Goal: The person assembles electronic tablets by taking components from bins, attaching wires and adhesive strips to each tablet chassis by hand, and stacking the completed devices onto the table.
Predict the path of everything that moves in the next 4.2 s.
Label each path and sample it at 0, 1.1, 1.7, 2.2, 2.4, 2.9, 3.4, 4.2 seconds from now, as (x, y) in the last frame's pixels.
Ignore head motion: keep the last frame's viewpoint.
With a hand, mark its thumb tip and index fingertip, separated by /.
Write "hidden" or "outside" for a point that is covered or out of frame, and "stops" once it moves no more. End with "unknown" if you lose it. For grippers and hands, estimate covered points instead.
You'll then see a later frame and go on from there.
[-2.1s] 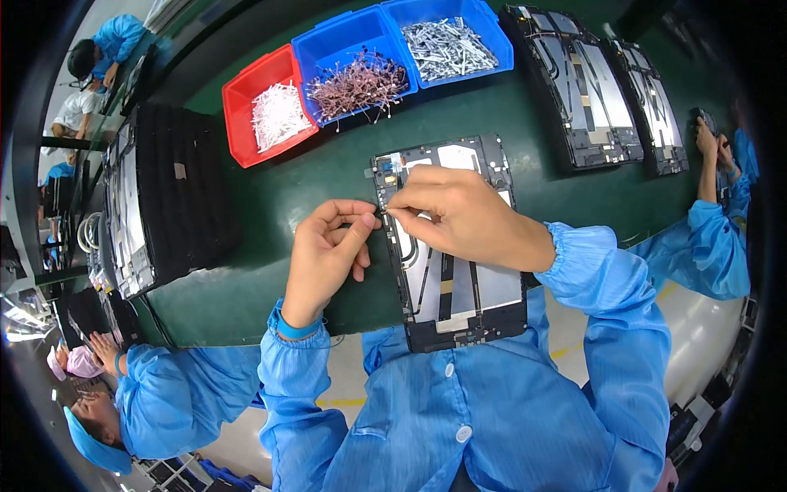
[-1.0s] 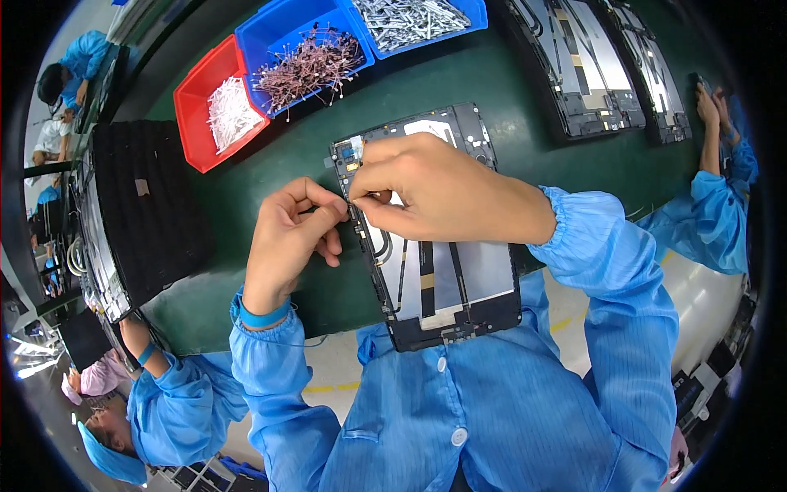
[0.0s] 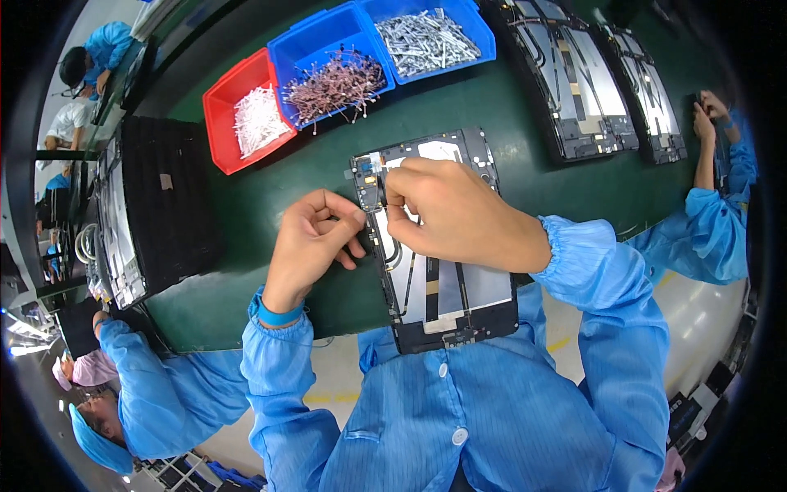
black tablet chassis with silver panel: (435, 242) (435, 242) (435, 242) (435, 242) (435, 242) (438, 259) (315, 201) (322, 198)
small silver adhesive strip: hidden (390, 196) (371, 196) (395, 206) (431, 197) (461, 197) (435, 340) (342, 346)
white backing paper strip: hidden hidden hidden (300, 145) (232, 136) hidden hidden hidden
left hand: (361, 214)/(355, 214) (371, 206)/(363, 197) (365, 214)/(365, 201) (273, 153)/(282, 155) (240, 144)/(235, 135) (409, 243)/(412, 227) (366, 254)/(345, 247) (375, 241)/(358, 230)
right hand: (404, 212)/(407, 206) (424, 176)/(423, 164) (385, 203)/(387, 199) (413, 215)/(416, 210) (432, 193)/(435, 189) (463, 197)/(467, 197) (452, 341)/(458, 323) (355, 350)/(379, 338)

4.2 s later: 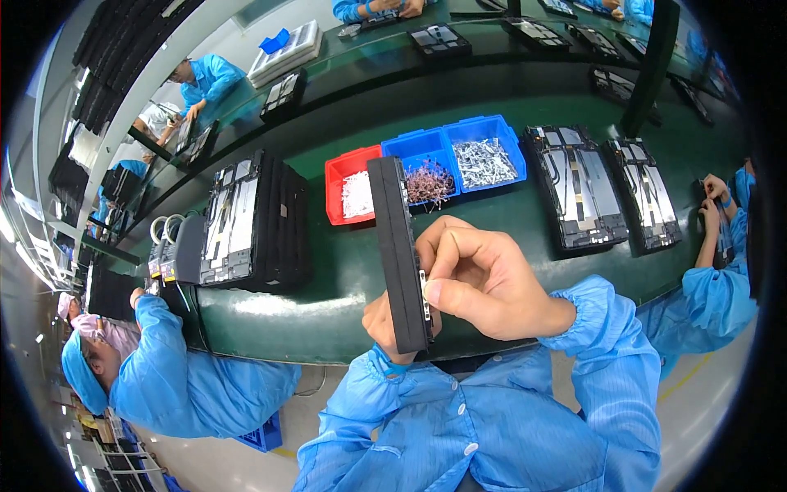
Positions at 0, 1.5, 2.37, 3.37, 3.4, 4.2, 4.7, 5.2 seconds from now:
black tablet chassis with silver panel: (401, 256) (425, 260) (589, 177) (577, 187) stops
black tablet chassis with silver panel: (621, 92) (621, 92) (621, 92) (569, 84) (565, 83) (546, 66) (563, 235) (516, 294)
small silver adhesive strip: (424, 294) (452, 305) hidden hidden hidden hidden hidden hidden
left hand: (431, 290)/(421, 279) (438, 302)/(428, 274) (573, 210)/(554, 183) (538, 200)/(538, 200) (537, 200)/(536, 200) (540, 207)/(538, 205) (420, 164)/(413, 159) (408, 150)/(402, 149)
right hand: (431, 296)/(442, 293) (456, 338)/(460, 288) (628, 181)/(623, 172) (598, 119)/(605, 110) (598, 120)/(603, 114) (577, 58)/(580, 65) (656, 265)/(649, 239) (557, 352)/(551, 341)

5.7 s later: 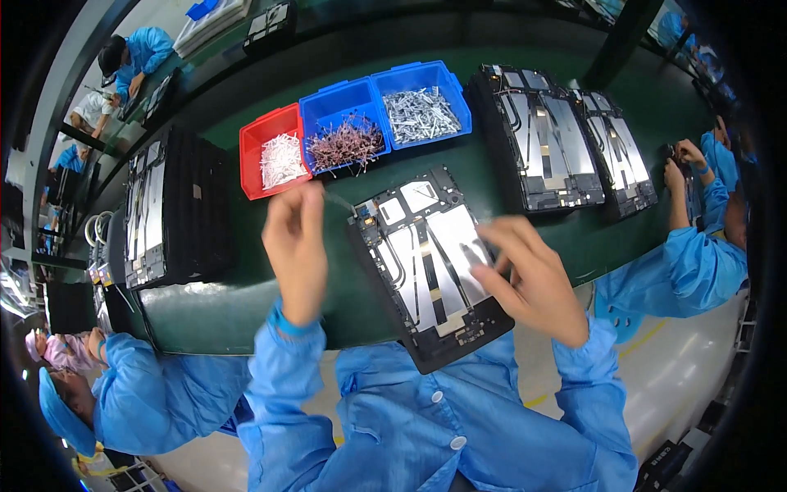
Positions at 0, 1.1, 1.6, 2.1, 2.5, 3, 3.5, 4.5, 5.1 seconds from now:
black tablet chassis with silver panel: (430, 268) (434, 284) stops
thin pinkish wire: (337, 199) (378, 271) (381, 270) (374, 262) (373, 262) (372, 261) (372, 263) hidden hidden
left hand: (312, 195)/(313, 190) (370, 273)/(370, 267) (373, 274)/(368, 266) (367, 264)/(365, 262) (367, 264)/(363, 266) (366, 264)/(362, 266) (366, 264)/(363, 266) (377, 255)/(369, 252) (365, 246)/(362, 249)
right hand: (479, 271)/(480, 237) (390, 287)/(389, 259) (397, 274)/(393, 266) (394, 265)/(392, 258) (390, 267)/(392, 261) (389, 267)/(390, 260) (391, 268)/(392, 263) (421, 141)/(423, 138) (427, 124)/(429, 121)

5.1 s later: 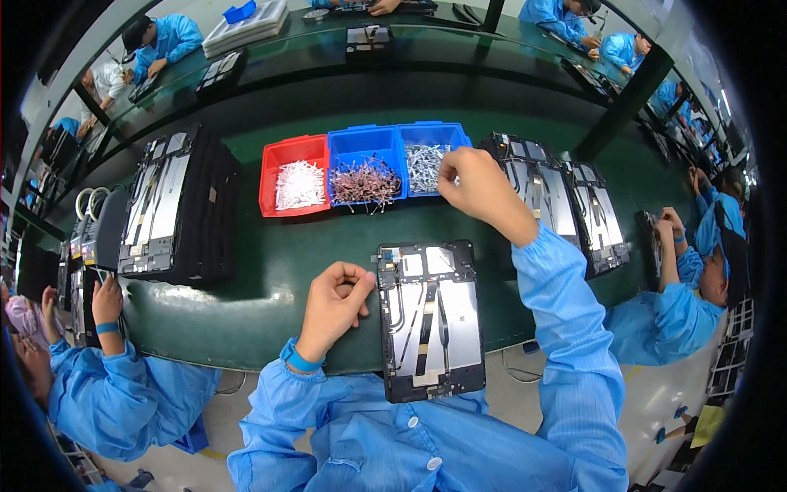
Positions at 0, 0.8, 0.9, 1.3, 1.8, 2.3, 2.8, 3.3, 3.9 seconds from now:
black tablet chassis with silver panel: (430, 321) (430, 321) (430, 321) (430, 321) (428, 329) (390, 312) (336, 257) (334, 258) (343, 260)
small silver adhesive strip: hidden (391, 275) (396, 279) (450, 263) (471, 275) (465, 271) (381, 313) (378, 323) (385, 323)
white backing paper strip: hidden hidden (391, 278) (296, 195) hidden hidden hidden hidden hidden
left hand: (373, 277)/(367, 280) (378, 264)/(382, 269) (376, 262)/(381, 269) (303, 204)/(296, 201) (420, 314)/(416, 306) (378, 314)/(382, 308) (368, 295)/(361, 295) (368, 298)/(364, 295) (374, 298)/(370, 299)
right hand: (444, 179)/(446, 176) (404, 278)/(405, 269) (410, 279)/(412, 272) (454, 266)/(451, 266) (475, 275)/(472, 277) (470, 270)/(467, 271) (392, 307)/(396, 308) (386, 318)/(391, 316) (389, 323)/(399, 318)

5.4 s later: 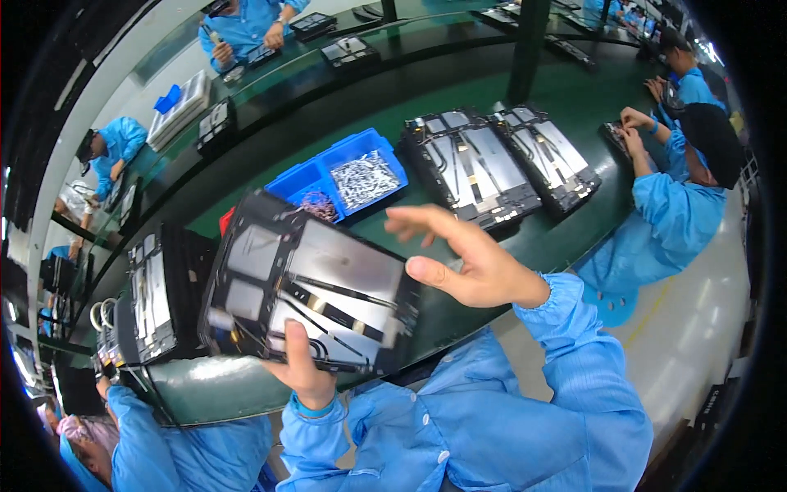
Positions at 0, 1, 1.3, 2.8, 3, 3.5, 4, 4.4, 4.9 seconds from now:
black tablet chassis with silver panel: (310, 289) (475, 161) (476, 160) (448, 164) stops
black tablet chassis with silver panel: (547, 154) (547, 154) (547, 154) (603, 144) (595, 201) (397, 325) (388, 327) (383, 329) (400, 325)
thin pinkish wire: hidden hidden hidden hidden hidden hidden (287, 216) (315, 320) (357, 331)
left hand: (293, 321)/(280, 299) (470, 204)/(425, 193) (471, 204)/(437, 216) (337, 263)/(331, 250) (305, 243)/(298, 233) (305, 229)/(300, 224) (282, 224)/(280, 226) (311, 322)/(317, 319) (348, 333)/(345, 329)
right hand: (409, 277)/(393, 223) (518, 151)/(518, 153) (516, 146)/(516, 156) (635, 156)/(629, 148) (639, 209)/(632, 191) (439, 340)/(451, 264) (424, 337)/(440, 277) (411, 305)/(421, 269) (429, 294)/(437, 265)

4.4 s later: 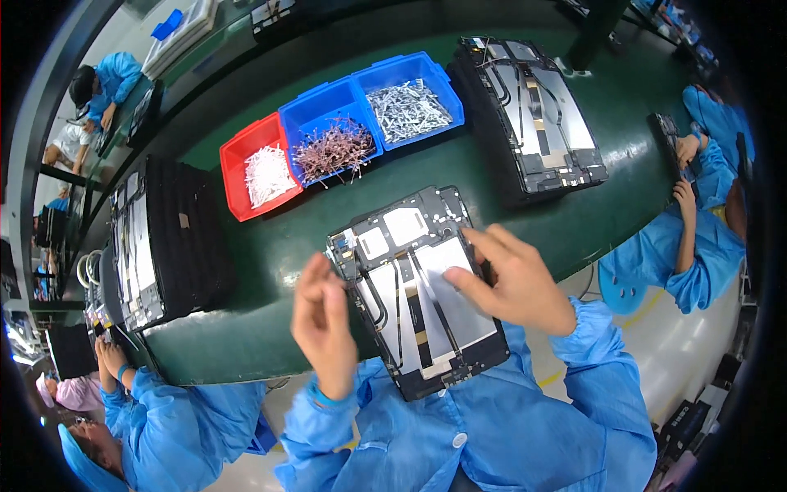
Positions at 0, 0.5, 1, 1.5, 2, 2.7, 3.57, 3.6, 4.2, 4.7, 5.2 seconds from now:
black tablet chassis with silver panel: (417, 293) (433, 288) stops
thin pinkish wire: (339, 280) (392, 297) (376, 305) (366, 275) (366, 274) (365, 274) (374, 270) (374, 270) hidden hidden hidden
small silver adhesive strip: hidden hidden hidden hidden hidden hidden hidden hidden hidden (403, 96) (369, 258)
left hand: (335, 283)/(342, 278) (380, 298)/(378, 294) (376, 308)/(364, 301) (361, 283)/(348, 261) (360, 276)/(356, 273) (361, 277)/(355, 276) (372, 269)/(361, 265) (372, 268)/(362, 264) (350, 271)/(344, 270) (350, 265)/(346, 264) (353, 254)/(361, 252)
right hand: (460, 272)/(473, 229) (481, 261)/(492, 228) (395, 309)/(384, 300) (386, 277)/(380, 270) (385, 278)/(382, 271) (386, 281)/(383, 274) (393, 251)/(396, 244) (391, 238)/(395, 231) (422, 110)/(420, 103) (419, 105)/(421, 103) (386, 258)/(392, 253)

